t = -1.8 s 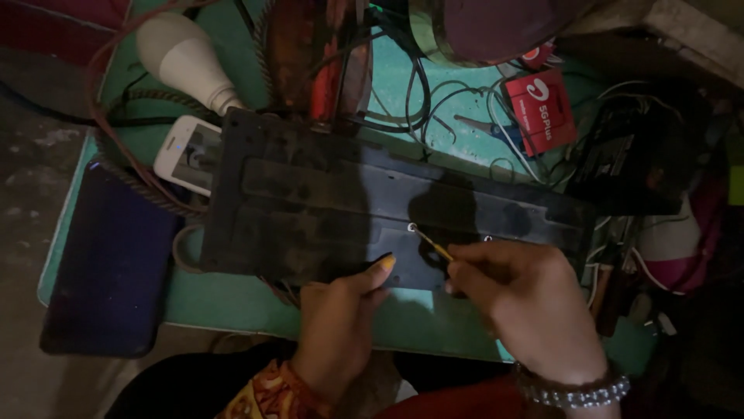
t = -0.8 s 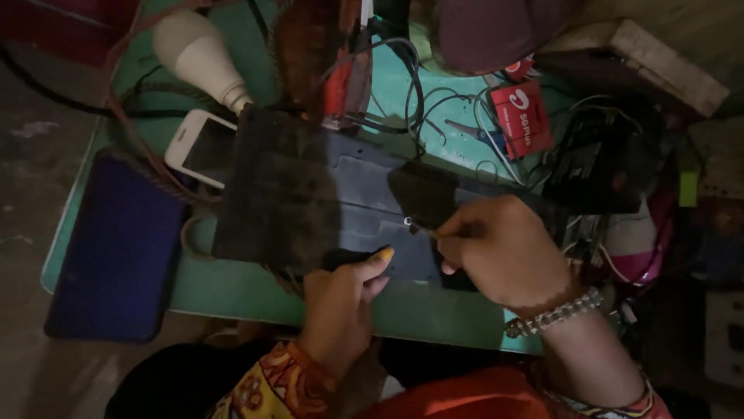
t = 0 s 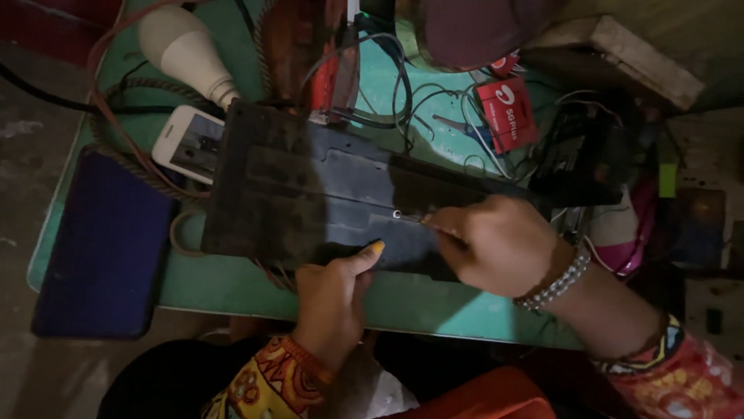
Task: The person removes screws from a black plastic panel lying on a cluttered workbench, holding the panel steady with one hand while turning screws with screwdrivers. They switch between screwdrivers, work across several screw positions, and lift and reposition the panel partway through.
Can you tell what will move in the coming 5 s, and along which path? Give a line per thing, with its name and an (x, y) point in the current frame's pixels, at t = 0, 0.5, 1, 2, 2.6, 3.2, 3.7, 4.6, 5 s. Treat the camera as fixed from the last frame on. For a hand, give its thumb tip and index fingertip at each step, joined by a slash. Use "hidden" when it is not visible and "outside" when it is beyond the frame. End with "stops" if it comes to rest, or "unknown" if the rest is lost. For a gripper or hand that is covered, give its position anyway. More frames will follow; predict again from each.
small yellow screwdriver: (436, 225) (411, 221) (459, 244) (438, 257) (442, 220) (439, 219) (442, 217) (436, 210) (429, 210)
left hand: (372, 247)/(374, 248) (371, 247)/(375, 249) (375, 250)/(374, 250) (379, 233)/(373, 229) (376, 234)/(382, 240) (374, 240)/(377, 243) (373, 243)/(372, 244) (374, 243)/(383, 246) (373, 243)/(382, 246)
right hand: (444, 240)/(426, 218) (435, 248)/(439, 243) (476, 265)/(477, 246) (449, 281)/(453, 264) (450, 238)/(450, 225) (436, 220)/(439, 222) (461, 214)/(453, 215) (441, 214)/(442, 212) (444, 225)/(443, 220)

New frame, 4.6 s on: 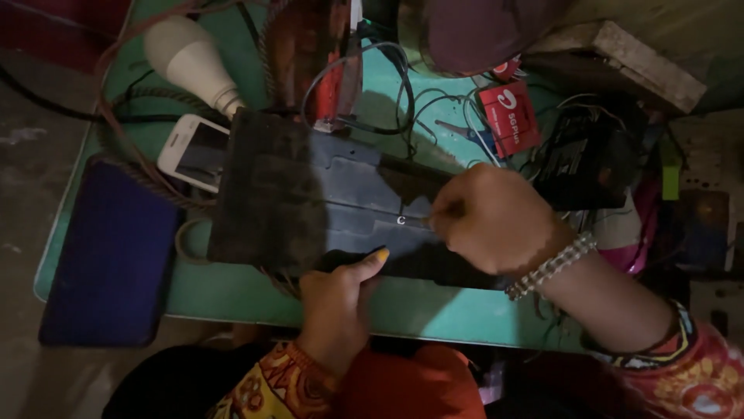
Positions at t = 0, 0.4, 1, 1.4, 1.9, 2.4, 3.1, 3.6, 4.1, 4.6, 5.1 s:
black plastic keyboard panel: (386, 206) (386, 206) (389, 207) (385, 208) (387, 205) (391, 204) (386, 211) (386, 222) (387, 222) (389, 218) (389, 216)
small yellow screwdriver: (432, 220) (426, 220) (435, 233) (432, 230) (442, 231) (516, 226) (482, 245) (480, 241) (473, 243) (456, 259) (446, 238)
left hand: (374, 253)/(382, 254) (372, 253)/(381, 255) (380, 255)/(382, 257) (377, 256)/(380, 254) (379, 250)/(381, 255) (377, 250)/(370, 242) (381, 255)/(382, 234) (380, 243)/(360, 236) (382, 243)/(358, 238) (385, 239)/(356, 233) (381, 251)/(385, 251)
right hand: (438, 224)/(438, 222) (440, 234)/(440, 229) (444, 243)/(441, 230) (441, 243)/(434, 233) (468, 255)/(445, 237) (529, 245)/(541, 218) (500, 252)/(504, 238) (496, 235)/(509, 237) (479, 238)/(499, 237) (462, 260)/(473, 269) (459, 245)/(451, 244)

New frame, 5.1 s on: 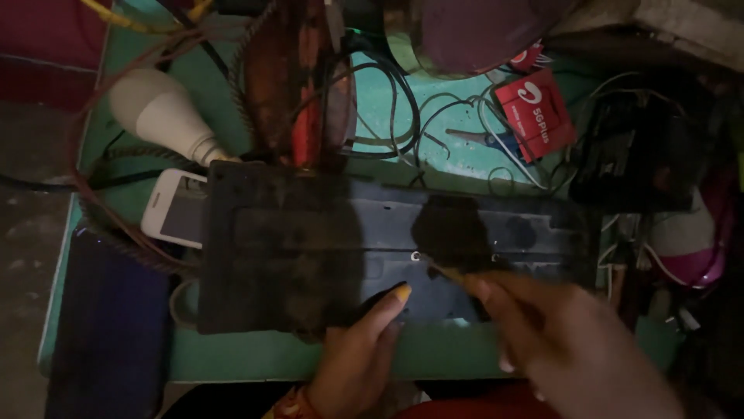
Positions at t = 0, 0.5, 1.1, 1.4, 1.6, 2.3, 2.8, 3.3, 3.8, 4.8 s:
small yellow screwdriver: (470, 283) (462, 294) (460, 291) (464, 282) (461, 279) (463, 275) (459, 281) (457, 279) (473, 275) (459, 270)
left hand: (394, 296)/(400, 292) (398, 304)/(399, 289) (406, 310)/(405, 293) (410, 307)/(406, 302) (409, 309)/(408, 300) (412, 304)/(416, 290) (410, 308)/(404, 281) (411, 306)/(409, 288) (417, 325)/(427, 303) (406, 318)/(415, 304)
right hand: (485, 296)/(476, 286) (479, 300)/(459, 301) (473, 311)/(455, 293) (478, 307)/(455, 277) (492, 317)/(460, 277) (474, 282)/(461, 283) (460, 282)/(459, 287) (461, 292)/(452, 272) (479, 297)/(470, 276) (456, 266)/(462, 279)

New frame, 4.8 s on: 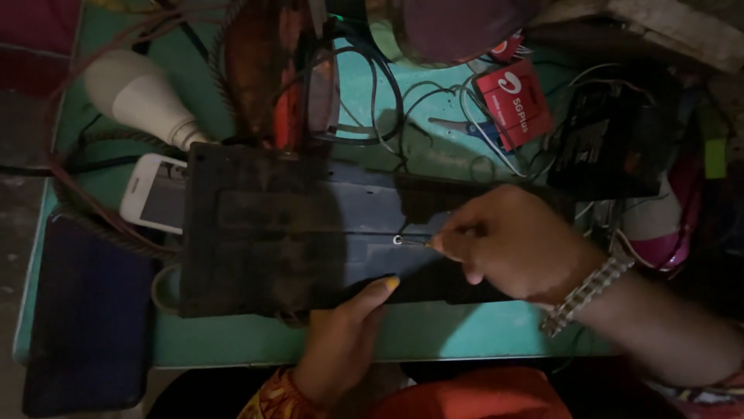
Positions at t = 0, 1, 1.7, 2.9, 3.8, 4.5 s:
small yellow screwdriver: (436, 246) hidden (449, 275) (427, 249) (464, 278) (467, 305)
left hand: (387, 297)/(395, 283) (393, 285)/(393, 274) (392, 291)/(401, 286) (386, 286)/(385, 275) (381, 302)/(399, 281) (362, 265)/(369, 262)
right hand: (433, 241)/(440, 255) (446, 271)/(448, 266) (465, 298)/(461, 271) (439, 260)/(433, 257) (479, 320)/(470, 292) (479, 328)/(479, 307)

